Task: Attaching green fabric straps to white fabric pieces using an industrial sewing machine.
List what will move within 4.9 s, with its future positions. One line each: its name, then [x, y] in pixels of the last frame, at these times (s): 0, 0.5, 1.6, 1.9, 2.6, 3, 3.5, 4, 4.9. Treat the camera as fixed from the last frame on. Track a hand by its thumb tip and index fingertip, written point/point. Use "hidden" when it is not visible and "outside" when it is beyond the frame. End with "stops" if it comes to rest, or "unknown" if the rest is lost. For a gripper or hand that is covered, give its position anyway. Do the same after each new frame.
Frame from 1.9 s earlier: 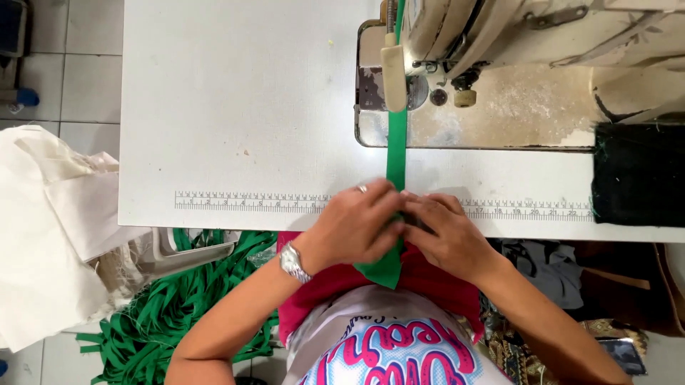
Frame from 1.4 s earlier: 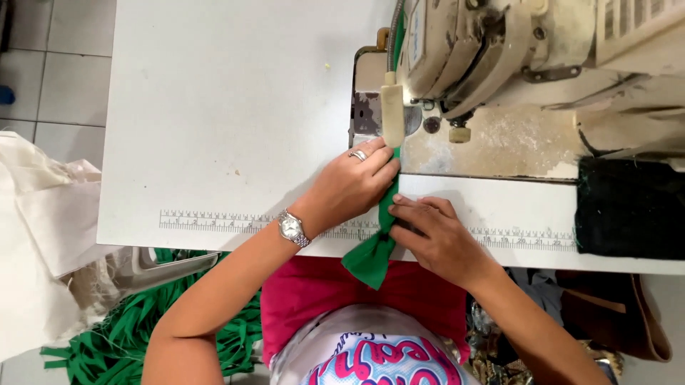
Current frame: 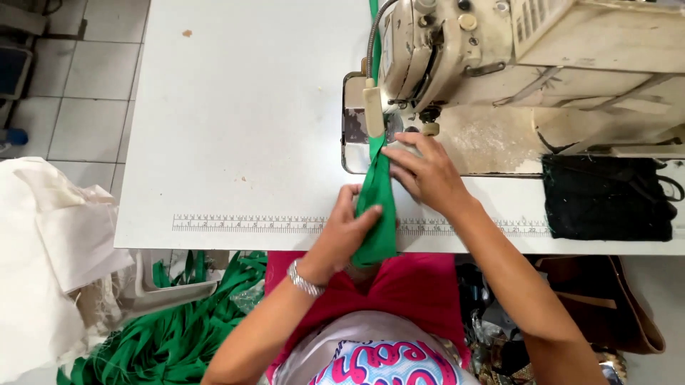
green fabric strap: [378, 171] [376, 192] [382, 181] [382, 184] [383, 195] [383, 190] [378, 187] [376, 169] [378, 180]
left hand: [381, 209]/[372, 193] [384, 255]/[366, 225] [389, 252]/[391, 236] [388, 253]/[394, 233] [386, 191]/[393, 169] [383, 186]/[389, 161] [380, 157]/[383, 151] [382, 146]/[380, 146] [382, 253]/[372, 232]
right hand: [392, 166]/[386, 152] [387, 228]/[378, 222] [390, 250]/[387, 246] [394, 245]/[393, 241] [390, 246]/[386, 244] [389, 230]/[382, 226] [388, 186]/[381, 186] [385, 167]/[382, 164] [393, 226]/[384, 217]

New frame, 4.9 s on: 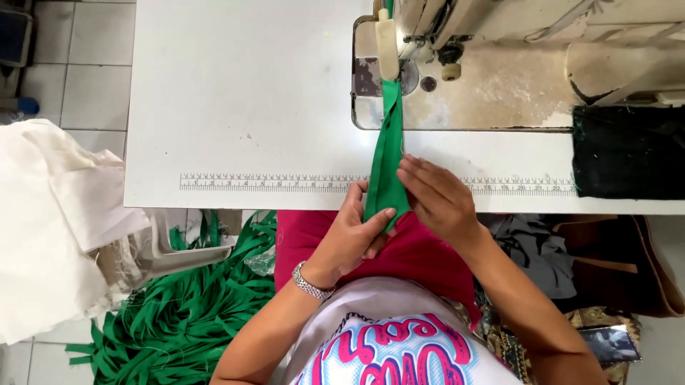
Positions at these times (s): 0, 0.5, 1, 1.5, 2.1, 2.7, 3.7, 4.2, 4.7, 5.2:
green fabric strap: [390, 134] [395, 123] [394, 121] [393, 129] [394, 125] [392, 127] [392, 93] [391, 101] stops
left hand: [392, 212]/[382, 190] [401, 206]/[403, 193] [401, 210]/[396, 193] [394, 120]/[395, 110] [396, 100]/[391, 104] [407, 96]/[402, 80] [393, 138]/[387, 137] [392, 141]/[382, 146] [394, 149]/[386, 149] [396, 154]/[396, 147]
right hand: [405, 183]/[395, 172] [400, 207]/[394, 201] [403, 207]/[401, 207] [398, 207]/[395, 206] [399, 178]/[397, 178] [397, 133]/[398, 135] [398, 133]/[396, 126] [392, 158]/[394, 155] [397, 161]/[393, 154] [401, 170]/[395, 162]

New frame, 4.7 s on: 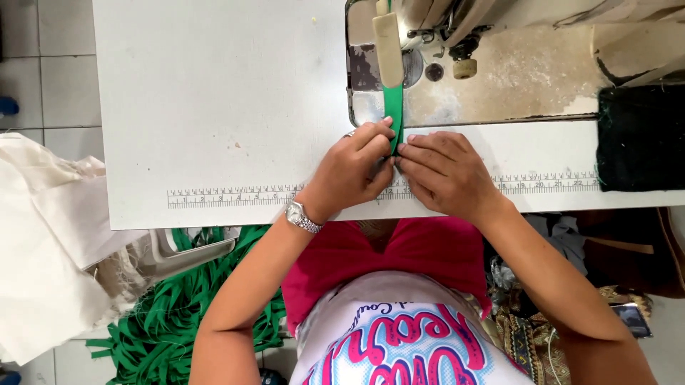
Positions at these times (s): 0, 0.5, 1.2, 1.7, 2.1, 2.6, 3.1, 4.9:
green fabric strap: [393, 105] [394, 103] [396, 118] [396, 109] [394, 110] [379, 19] [380, 8] outside
left hand: [399, 158]/[390, 157] [401, 161]/[400, 153] [397, 105]/[403, 90] [400, 100]/[392, 94] [398, 103]/[394, 95] [394, 91]/[394, 82] [388, 95]/[386, 94] outside
right hand: [402, 168]/[398, 162] [407, 175]/[400, 168] [404, 161]/[397, 152] [405, 137]/[397, 127] [405, 133]/[396, 124] [403, 116]/[396, 108] [401, 115]/[400, 108] [662, 143]/[682, 129]

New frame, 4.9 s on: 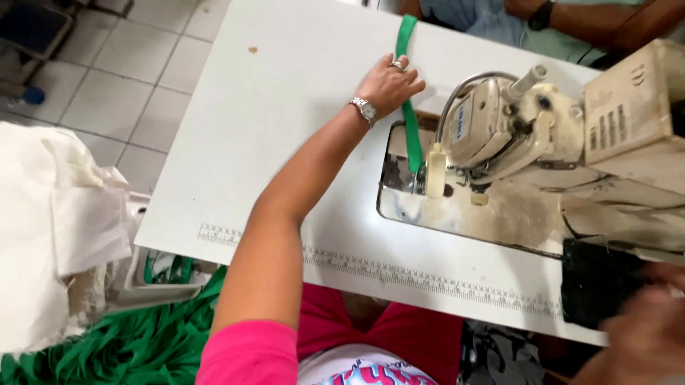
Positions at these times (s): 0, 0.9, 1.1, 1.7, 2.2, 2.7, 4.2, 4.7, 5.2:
green fabric strap: [405, 86] [291, 377] [358, 378] [380, 283] [384, 281] [384, 281] [317, 348] [390, 352] [397, 343]
left hand: [402, 97]/[415, 89] [407, 283]/[393, 276] [422, 236]/[422, 212] [423, 209]/[415, 182] [416, 213]/[418, 176] [415, 214]/[419, 176] unknown
right hand: [619, 286]/[631, 279] [399, 291]/[387, 271] [407, 285]/[400, 272] [414, 248]/[412, 237] [411, 245]/[410, 237] [411, 243]/[408, 238] [393, 273]/[384, 262] [396, 324]/[386, 305] [397, 295]/[390, 276]

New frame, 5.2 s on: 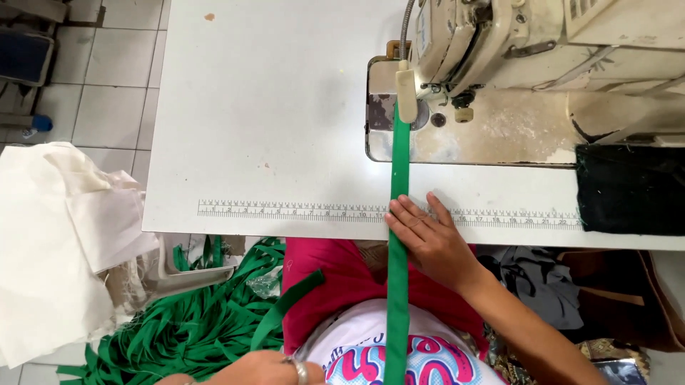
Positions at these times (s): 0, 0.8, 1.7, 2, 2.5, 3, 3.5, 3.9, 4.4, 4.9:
green fabric strap: [397, 278] [401, 259] [397, 202] [401, 206] [395, 195] [400, 179] [396, 174] [396, 160] [396, 137] [395, 115]
left hand: outside [400, 319]/[380, 331] [391, 257]/[382, 258] [370, 316]/[361, 299] [371, 310]/[373, 261] [369, 282]/[365, 278] [387, 256]/[394, 240] [402, 232]/[403, 227] [402, 232]/[408, 228] [412, 228]/[413, 228]
right hand: [397, 235]/[384, 217] [395, 237]/[385, 210] [407, 228]/[386, 211] [413, 205]/[391, 192] [409, 185]/[390, 163] [413, 177]/[396, 158] [418, 176]/[398, 160] [413, 199]/[397, 184] [416, 188]/[398, 175] [424, 193]/[399, 178]

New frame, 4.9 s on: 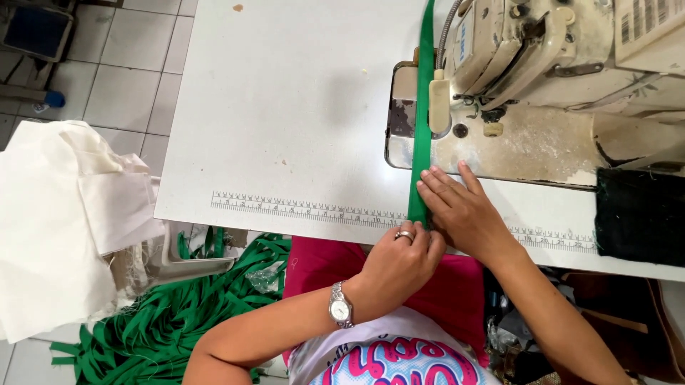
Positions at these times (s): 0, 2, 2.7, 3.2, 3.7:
green fabric strap: [422, 123] [423, 48] [384, 19] [339, 24] [347, 5]
left hand: [430, 238]/[431, 239] [425, 117]/[427, 102] [411, 95]/[408, 64] [366, 108]/[369, 72] [382, 100]/[362, 105]

